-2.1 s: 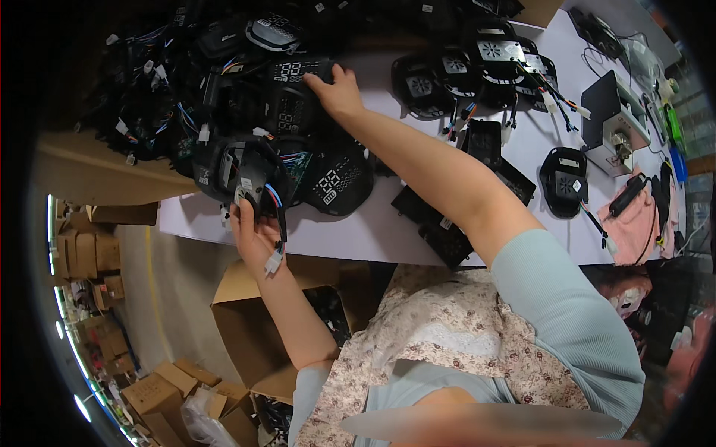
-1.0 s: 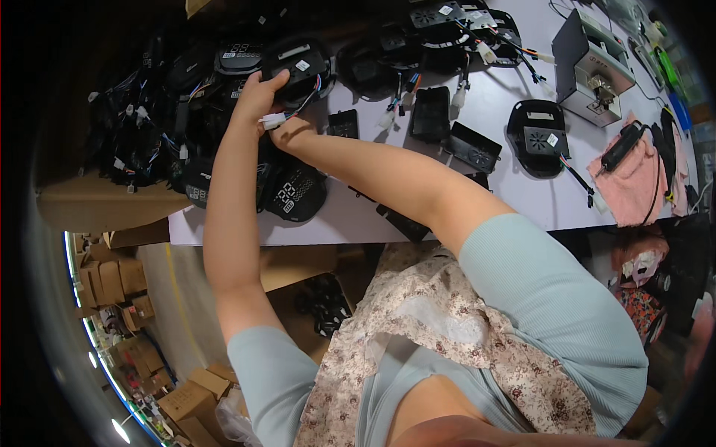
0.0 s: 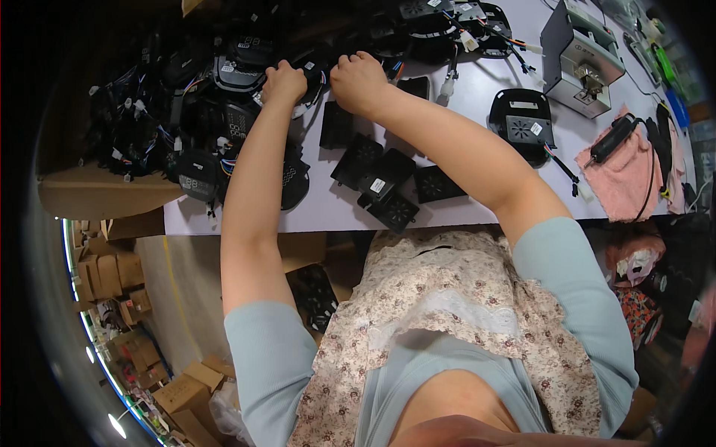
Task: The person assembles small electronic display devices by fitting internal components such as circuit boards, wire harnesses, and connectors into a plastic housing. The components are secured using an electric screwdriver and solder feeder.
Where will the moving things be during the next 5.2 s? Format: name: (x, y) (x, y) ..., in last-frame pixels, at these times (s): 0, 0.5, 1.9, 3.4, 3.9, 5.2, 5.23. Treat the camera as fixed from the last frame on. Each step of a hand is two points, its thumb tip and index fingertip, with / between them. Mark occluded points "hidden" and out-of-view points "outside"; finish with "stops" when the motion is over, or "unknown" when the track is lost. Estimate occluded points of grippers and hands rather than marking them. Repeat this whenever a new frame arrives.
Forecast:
black display unit with vented cover: (520, 124) (520, 124) (534, 138) (426, 11) stops
display housing with exposed circuit board: hidden hidden hidden (200, 126) (205, 120) (512, 162) (510, 160)
black vented plastic cover: (447, 128) (447, 128) (447, 128) (477, 131) (494, 124) (548, 144) (550, 143)
left hand: (300, 70)/(281, 65) (313, 116)/(309, 116) (526, 147)/(507, 112) (212, 125)/(207, 134) (220, 112)/(202, 109) (492, 134)/(496, 125) (497, 128)/(497, 118)
right hand: (340, 88)/(343, 81) (429, 134)/(418, 122) (560, 172)/(553, 151) (492, 134)/(493, 124) (506, 122)/(506, 110) (550, 155)/(557, 131) (551, 156)/(557, 132)

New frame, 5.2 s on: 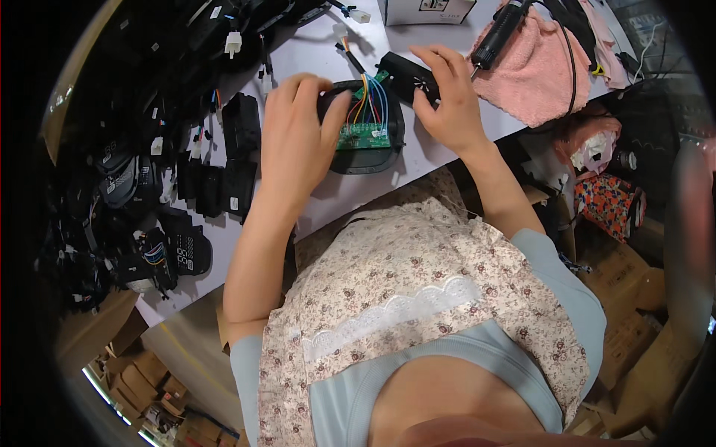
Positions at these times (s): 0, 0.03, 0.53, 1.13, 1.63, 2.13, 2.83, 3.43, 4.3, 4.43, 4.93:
display housing with exposed circuit board: (362, 126) (362, 123) (365, 131) outside outside hidden hidden hidden hidden hidden hidden
squarish black display housing with wires: (150, 270) (150, 270) (150, 270) (150, 270) (170, 250) (164, 233) (359, 140) (368, 128) (367, 129) (364, 130) (362, 124)
black vented plastic cover: (408, 78) (409, 77) (408, 74) (418, 64) (418, 64) (418, 64) (418, 64) (418, 64) (431, 58) (447, 85) (420, 80)
left hand: (328, 108)/(329, 95) (333, 97)/(329, 85) (365, 94)/(346, 91) (198, 141)/(189, 137) (153, 259)/(157, 277) (166, 250)/(157, 258) (323, 158)/(310, 129) (363, 87)/(347, 76) (353, 178)/(359, 159) (351, 178)/(357, 159) (350, 174)/(354, 156)
right hand: (420, 88)/(413, 59) (421, 89)/(412, 60) (397, 111)/(416, 64) outside outside (487, 0)/outside (373, 137)/(367, 89) (381, 116)/(384, 87) (426, 81)/(436, 52) (446, 94)/(455, 66) (409, 114)/(402, 51)

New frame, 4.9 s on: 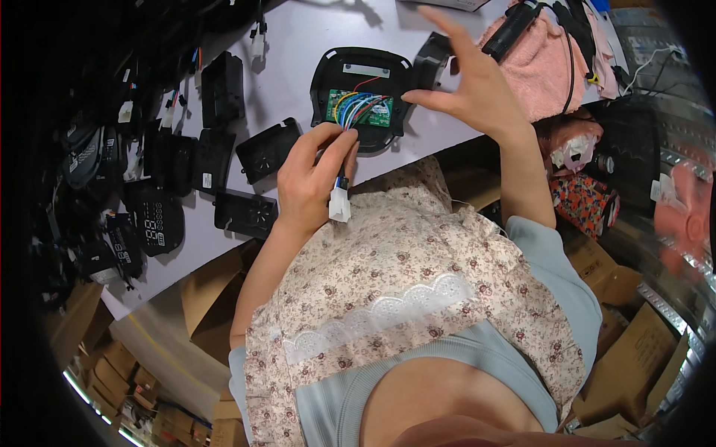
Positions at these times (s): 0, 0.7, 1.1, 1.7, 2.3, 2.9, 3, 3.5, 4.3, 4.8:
squarish black display housing with wires: (360, 98) (358, 98) (352, 101) (344, 98) (353, 105) (371, 103) (374, 103) (375, 100) (374, 106) (376, 109)
black vented plastic cover: (432, 61) (357, 97) (338, 101) (323, 107) (348, 110) (366, 116) (369, 116) (371, 114) (371, 113) (370, 122)
left hand: (341, 152)/(351, 132) (341, 149)/(340, 142) (344, 152)/(345, 145) (334, 136)/(334, 128) (342, 150)/(300, 98) (342, 147)/(309, 93) (342, 147)/(309, 93) (396, 173)/(410, 146) (344, 111)/(324, 85) (359, 118)/(339, 79)
right hand: (415, 94)/(420, 28) (347, 120)/(356, 64) (333, 121)/(333, 76) (351, 145)/(325, 108) (374, 132)/(350, 113) (391, 140)/(369, 123) (393, 141)/(370, 125) (393, 151)/(372, 121) (393, 138)/(374, 116) (408, 94)/(414, 56)

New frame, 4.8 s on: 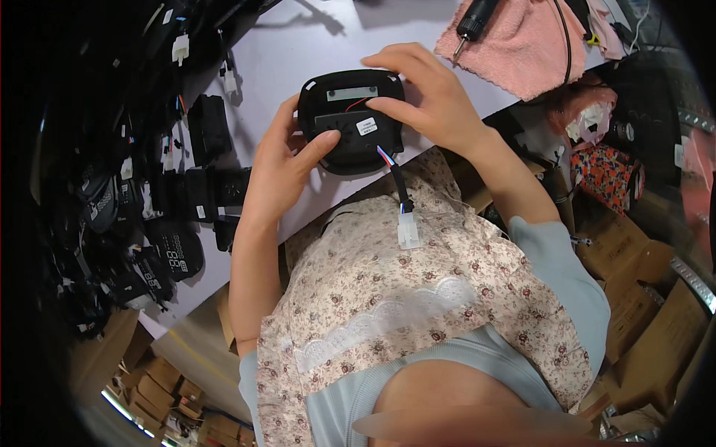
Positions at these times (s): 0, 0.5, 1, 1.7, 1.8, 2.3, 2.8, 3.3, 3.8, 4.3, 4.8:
squarish black display housing with wires: (351, 121) (349, 122) (353, 130) (325, 116) (312, 110) (279, 163) (114, 107) (131, 94) (125, 118) hidden hidden
rounded black display housing with wires: (177, 249) (177, 249) (177, 249) (177, 249) (177, 249) (177, 249) (177, 249) (177, 249) (177, 249) (163, 261) (135, 227)
black vented plastic cover: (350, 133) (349, 134) (348, 142) (315, 132) (307, 124) (274, 188) (122, 108) (138, 95) hidden hidden hidden
black vented plastic cover: (209, 127) (209, 127) (209, 127) (209, 127) (209, 127) (209, 127) (209, 127) (209, 127) (274, 94) (293, 77) (346, 46)
left hand: (338, 132)/(316, 95) (335, 131)/(317, 99) (323, 143)/(318, 111) (287, 138)/(299, 110) (277, 139)/(286, 108) (254, 210)/(223, 170) (105, 123)/(110, 111) (126, 104)/(111, 120) (158, 252)/(143, 256) (162, 272)/(152, 266) (138, 254)/(135, 244)
right hand: (380, 99)/(376, 58) (363, 104)/(354, 73) (355, 98)/(349, 81) (383, 63)/(341, 82) (363, 89)/(333, 86) (304, 185)/(283, 125) (278, 146)/(262, 137) (236, 143)/(223, 132) (293, 96)/(292, 88) (305, 86)/(313, 76) (364, 56)/(363, 48)

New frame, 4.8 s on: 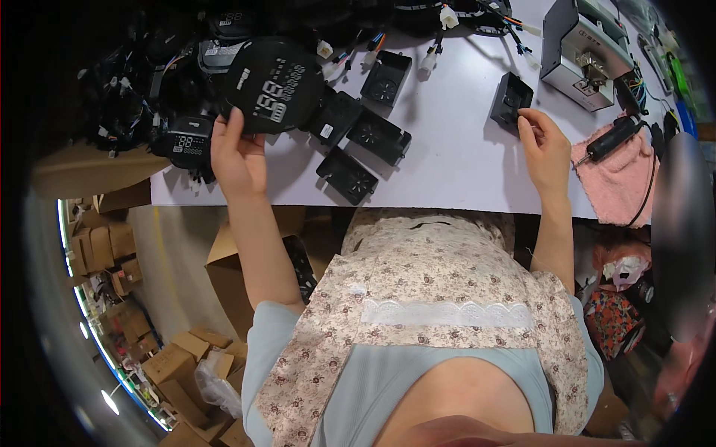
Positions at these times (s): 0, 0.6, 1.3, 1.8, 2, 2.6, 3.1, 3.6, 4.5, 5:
rounded black display housing with wires: (272, 86) (480, 147) (486, 150) (481, 146) (483, 146) (501, 139) (498, 136) (502, 135) (499, 139) (507, 147)
black vented plastic cover: (511, 102) (526, 110) (530, 132) (536, 135) (555, 134) (529, 195) (519, 123) (501, 126) (484, 128) (492, 145)
left hand: (233, 114)/(235, 104) (419, 169)/(442, 162) (473, 138)/(472, 132) (473, 126)/(465, 119) (473, 129)/(462, 122) (478, 142)/(474, 139) (477, 145)/(474, 141) (476, 152)/(471, 146) (472, 159)/(470, 149) (474, 168)/(483, 118)
right hand: (521, 118)/(521, 113) (528, 126)/(533, 125) (555, 137)/(555, 124) (532, 158)/(551, 126) (549, 152)/(569, 128) (527, 193)/(537, 149) (530, 171)/(520, 145) (497, 169)/(497, 148) (488, 175)/(489, 150) (489, 174)/(500, 149)

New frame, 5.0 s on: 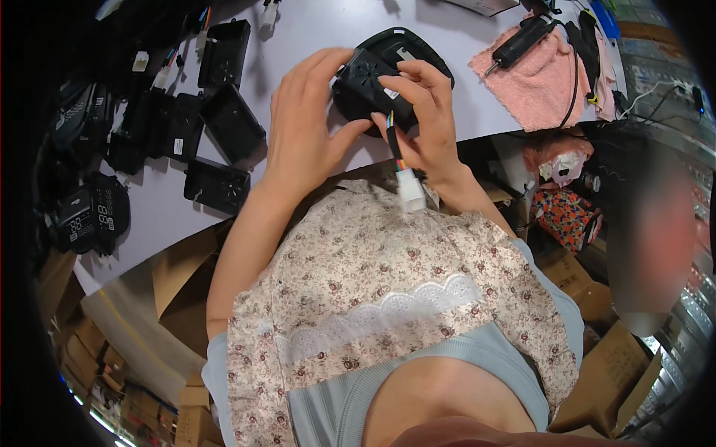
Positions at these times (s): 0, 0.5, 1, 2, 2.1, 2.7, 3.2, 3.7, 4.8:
rounded black display housing with wires: (392, 80) (394, 85) (390, 85) (385, 107) (374, 105) hidden outside hidden hidden
black digit display housing with wires: (86, 217) (86, 217) (86, 217) (86, 217) (86, 217) (86, 217) (86, 217) (87, 209) (271, 109)
black vented plastic cover: (371, 84) (382, 94) (380, 98) (375, 120) (363, 121) hidden outside hidden hidden
black vented plastic cover: (233, 123) (233, 123) (233, 123) (233, 123) (233, 123) (233, 123) (233, 123) (233, 123) (325, 43)
left hand: (357, 117)/(350, 56) (362, 124)/(365, 56) (416, 182)/(427, 165) (371, 127)/(335, 70) (346, 126)/(305, 62) unknown
right hand: (379, 117)/(382, 85) (389, 127)/(389, 92) (395, 131)/(391, 86) (388, 146)/(385, 126) (388, 147)/(387, 133) (373, 86)/(365, 57) (372, 88)/(363, 61) (345, 103)/(330, 89) (346, 95)/(343, 78)

